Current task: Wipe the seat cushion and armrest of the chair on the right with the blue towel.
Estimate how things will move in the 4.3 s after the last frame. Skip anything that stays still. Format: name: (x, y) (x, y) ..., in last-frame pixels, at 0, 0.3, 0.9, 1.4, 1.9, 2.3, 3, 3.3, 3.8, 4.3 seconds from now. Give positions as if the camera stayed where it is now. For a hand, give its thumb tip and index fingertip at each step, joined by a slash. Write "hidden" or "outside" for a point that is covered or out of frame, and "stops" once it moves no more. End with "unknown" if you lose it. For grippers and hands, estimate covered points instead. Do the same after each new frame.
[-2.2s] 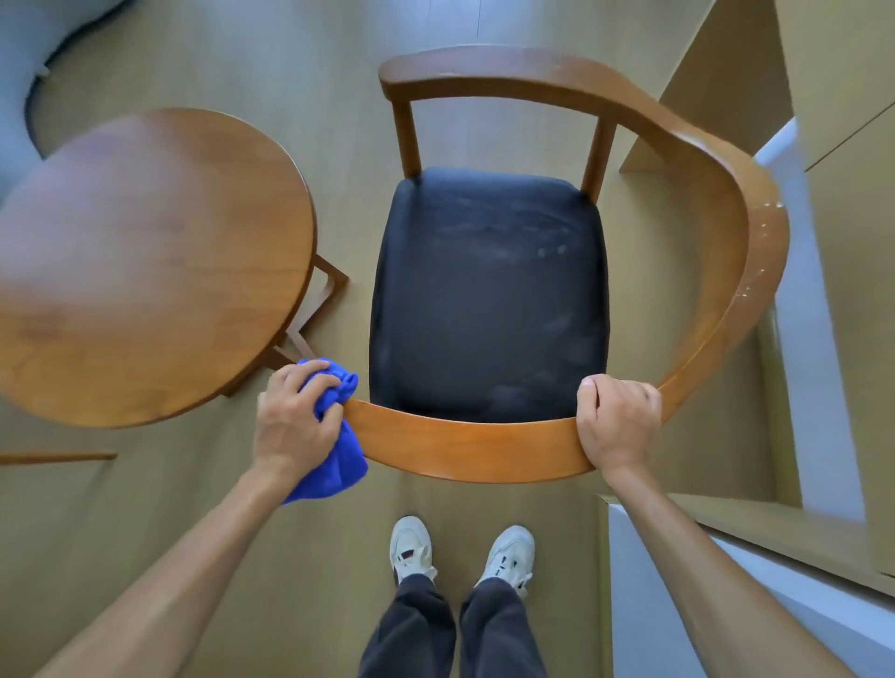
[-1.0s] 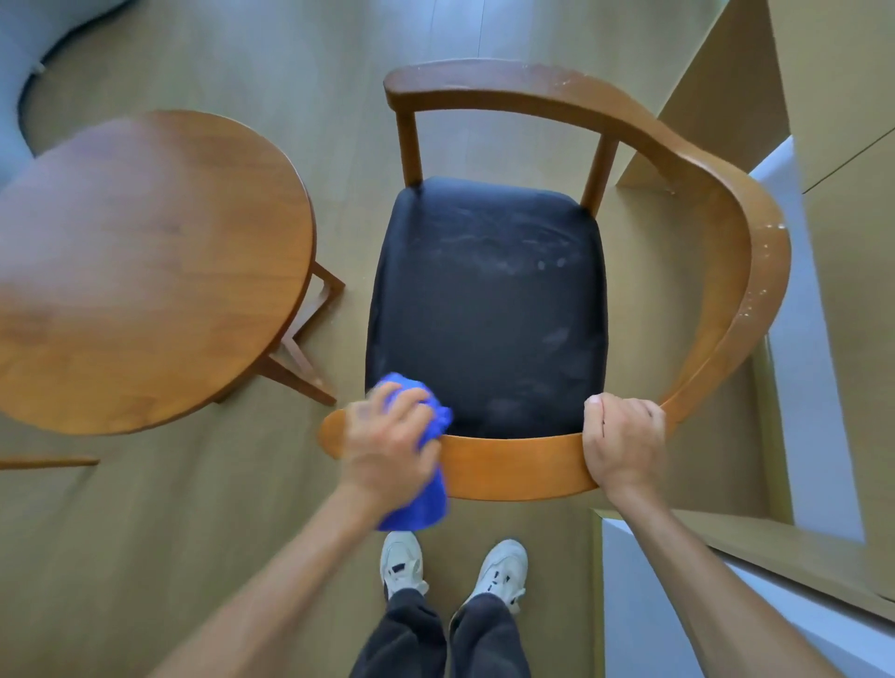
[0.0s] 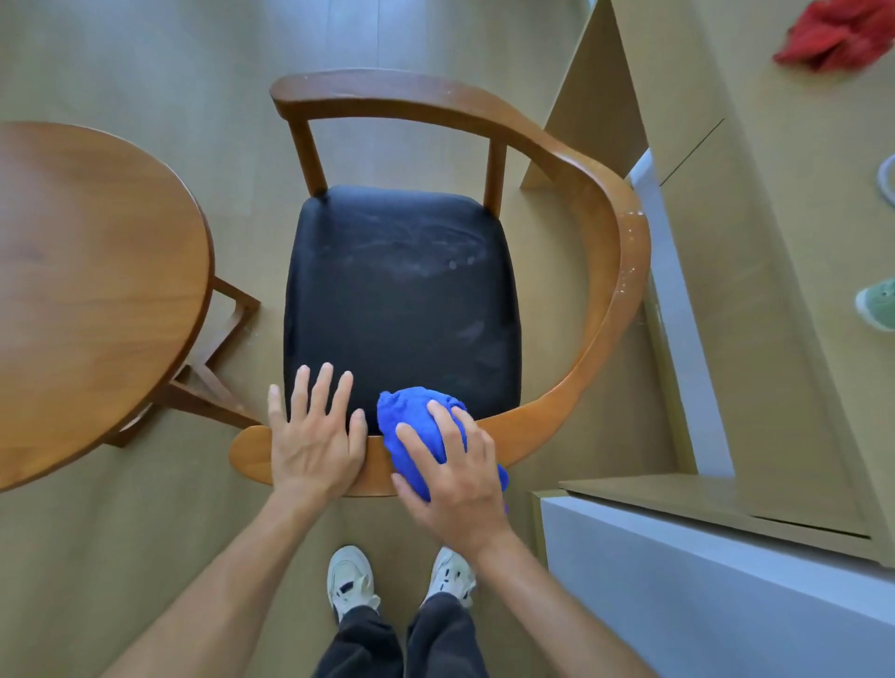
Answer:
blue towel: (434, 442) (550, 398) (550, 380) (615, 202) (630, 247) (596, 163) (579, 160) (577, 168) (575, 150) (505, 110)
left hand: (354, 415)/(341, 391) (357, 416)/(341, 387) (380, 413)/(371, 396) (513, 380)/(486, 377) (507, 396)/(484, 377) (510, 381)/(489, 361) (511, 382)/(489, 360) (495, 346)/(472, 318) (596, 161)/(621, 124) (532, 121)/(528, 108)
right hand: (402, 467)/(407, 432) (540, 397)/(547, 369) (531, 397)/(532, 373) (603, 199)/(599, 172) (628, 273)/(623, 242) (586, 174)/(579, 146) (547, 169)/(552, 125) (555, 183)/(575, 128) (574, 186)/(612, 138) (546, 123)/(542, 137)

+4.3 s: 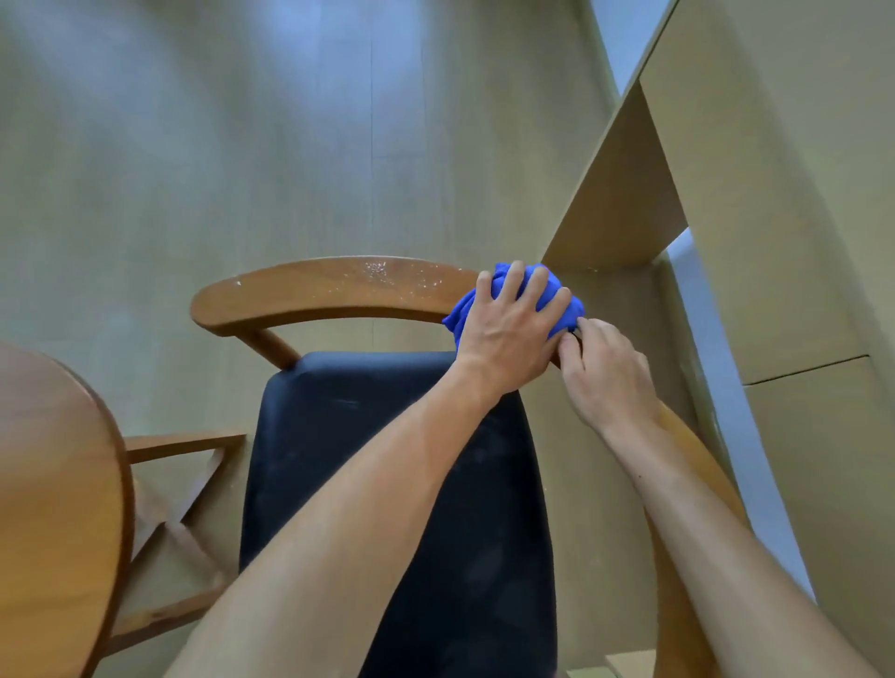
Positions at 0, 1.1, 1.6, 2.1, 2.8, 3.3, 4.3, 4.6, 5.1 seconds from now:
blue towel: (513, 303) (391, 261) (195, 293) (408, 268) (475, 291) (198, 316) (640, 399) (750, 508) outside
left hand: (553, 324)/(546, 296) (388, 289)/(398, 267) (210, 279)/(207, 269) (433, 272)/(438, 252) (490, 320)/(492, 315) (204, 296)/(196, 272) (678, 411)/(676, 393) (779, 528)/(809, 503) (713, 503)/(735, 450)
right hand: (574, 334)/(569, 338) (531, 296)/(536, 335) (531, 295)/(533, 332) (532, 296)/(537, 335) (546, 297)/(534, 320) (551, 308)/(540, 318) (813, 503)/(765, 475) (873, 531)/(849, 495) unknown

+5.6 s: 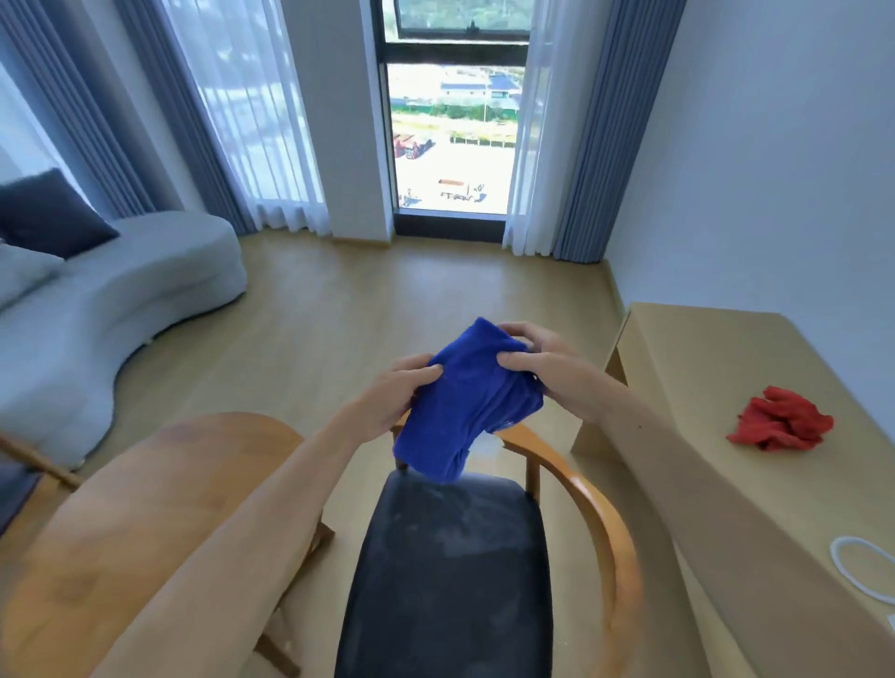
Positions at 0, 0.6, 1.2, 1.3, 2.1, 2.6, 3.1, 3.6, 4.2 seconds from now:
blue towel: (466, 397) (457, 376) (443, 370) (439, 383) (446, 373) (470, 366) (467, 391) (498, 359) (487, 382)
left hand: (440, 372)/(460, 368) (421, 389)/(433, 379) (439, 341)/(440, 337) (453, 343)/(448, 345) (433, 323)/(452, 318) (439, 313)/(460, 329) (449, 306)/(465, 324) (476, 326)/(480, 312) (489, 355)/(480, 293)
right hand: (494, 358)/(488, 334) (483, 337)/(475, 316) (506, 321)/(514, 312) (455, 337)/(471, 320) (482, 348)/(473, 331) (496, 335)/(480, 327) (492, 341)/(490, 332) (495, 340)/(495, 328) (487, 327)/(483, 287)

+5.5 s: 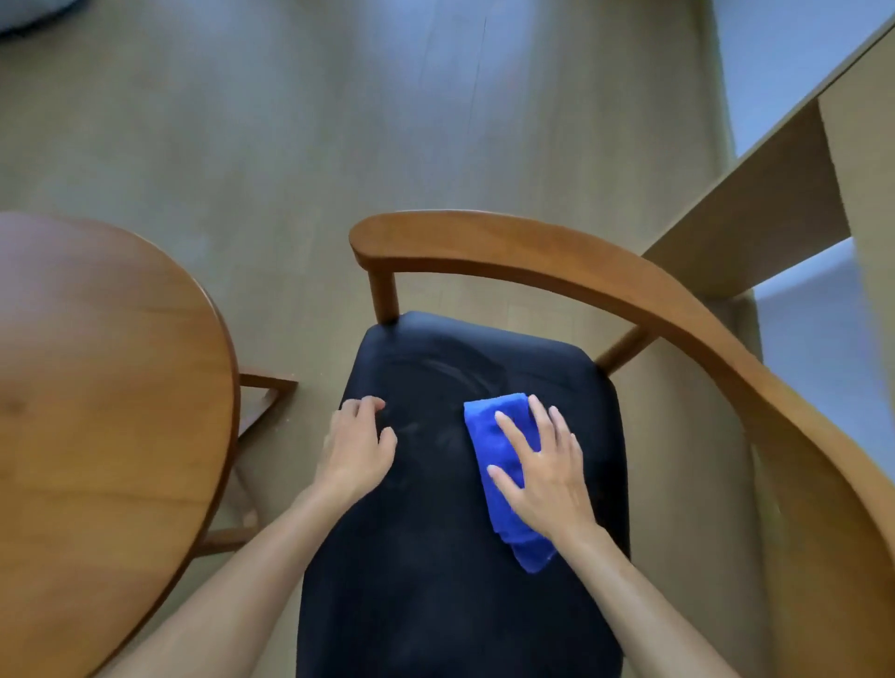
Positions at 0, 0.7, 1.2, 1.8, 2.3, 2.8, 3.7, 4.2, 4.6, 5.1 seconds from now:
blue towel: (512, 472) (466, 491) (402, 402) (528, 373) (588, 427) (357, 570) (420, 400) (379, 597) (494, 510) (578, 485)
left hand: (385, 423)/(379, 399) (377, 433)/(384, 390) (363, 437)/(363, 398) (365, 442)/(359, 396) (378, 473)/(368, 410) (350, 418)/(366, 409) (324, 394)/(353, 396) (353, 411)/(359, 398) (371, 433)/(359, 399) (389, 451)/(359, 400)
right hand: (496, 471)/(506, 419) (480, 495)/(443, 476) (390, 400)/(383, 371) (512, 372)/(529, 336) (569, 435)/(582, 392) (376, 600)/(329, 575) (430, 411)/(390, 379) (391, 605)/(361, 604) (498, 558)/(472, 500) (597, 497)/(558, 461)

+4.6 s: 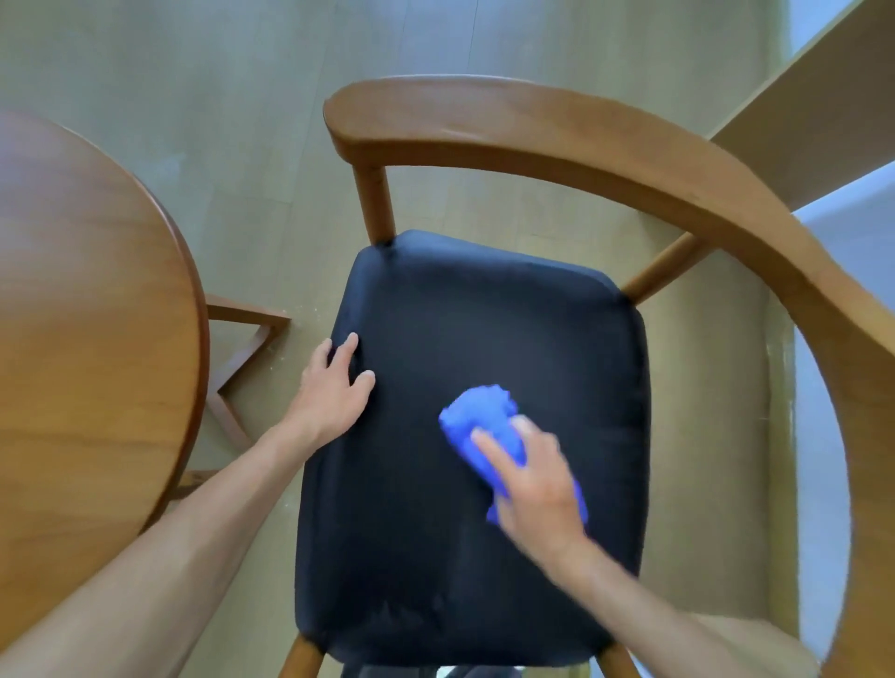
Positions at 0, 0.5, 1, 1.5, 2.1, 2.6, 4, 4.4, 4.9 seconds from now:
blue towel: (503, 450) (599, 424) (597, 444) (639, 423) (679, 440) (619, 432) (656, 425) (394, 607) (597, 505)
left hand: (365, 368)/(350, 330) (386, 387)/(351, 331) (436, 402)/(426, 344) (591, 424)/(631, 381) (644, 430)/(684, 401) (595, 455)/(577, 413) (403, 390)/(391, 332) (403, 399)/(394, 337) (401, 435)/(393, 364)
right hand: (508, 499)/(480, 440) (619, 436)/(577, 397) (607, 447)/(605, 431) (655, 450)/(662, 362) (664, 462)/(703, 391) (649, 383)/(665, 324) (655, 418)/(665, 370) (389, 623)/(363, 629) (604, 538)/(572, 491)

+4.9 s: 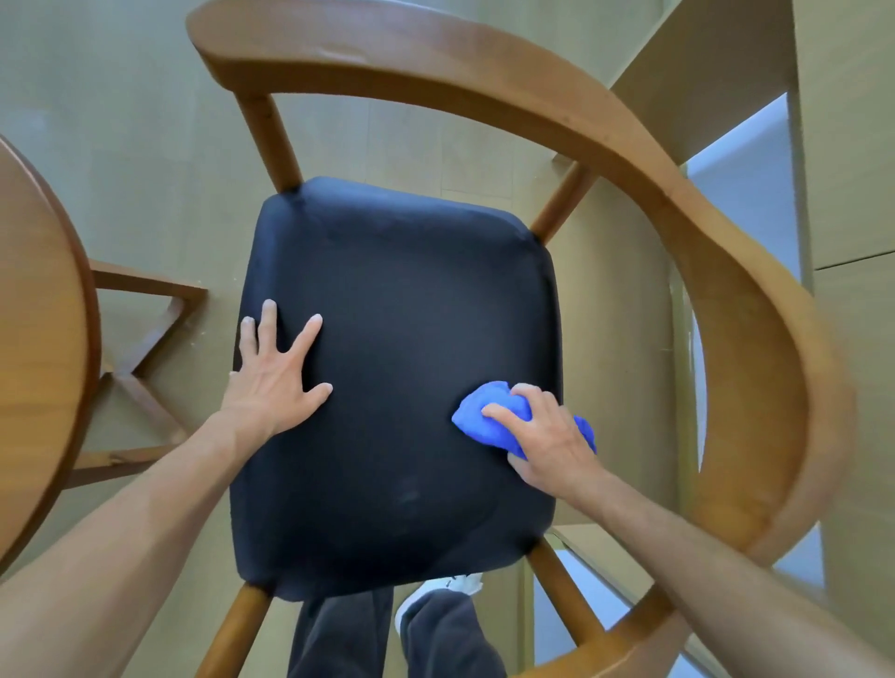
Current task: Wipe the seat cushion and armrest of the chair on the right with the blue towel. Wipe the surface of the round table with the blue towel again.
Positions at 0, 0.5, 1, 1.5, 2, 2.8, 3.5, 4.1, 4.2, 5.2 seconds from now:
blue towel: (515, 424) (385, 504) (557, 458) (455, 502) (383, 597) hidden hidden hidden outside outside
left hand: (327, 381)/(312, 313) (323, 384)/(311, 314) (323, 383)/(312, 313) (309, 392)/(310, 339) (261, 552)/(283, 418) unknown
right hand: (521, 451)/(492, 414) (388, 540)/(352, 491) (580, 456)/(523, 467) (491, 521)/(441, 491) (317, 612)/(354, 428) unknown

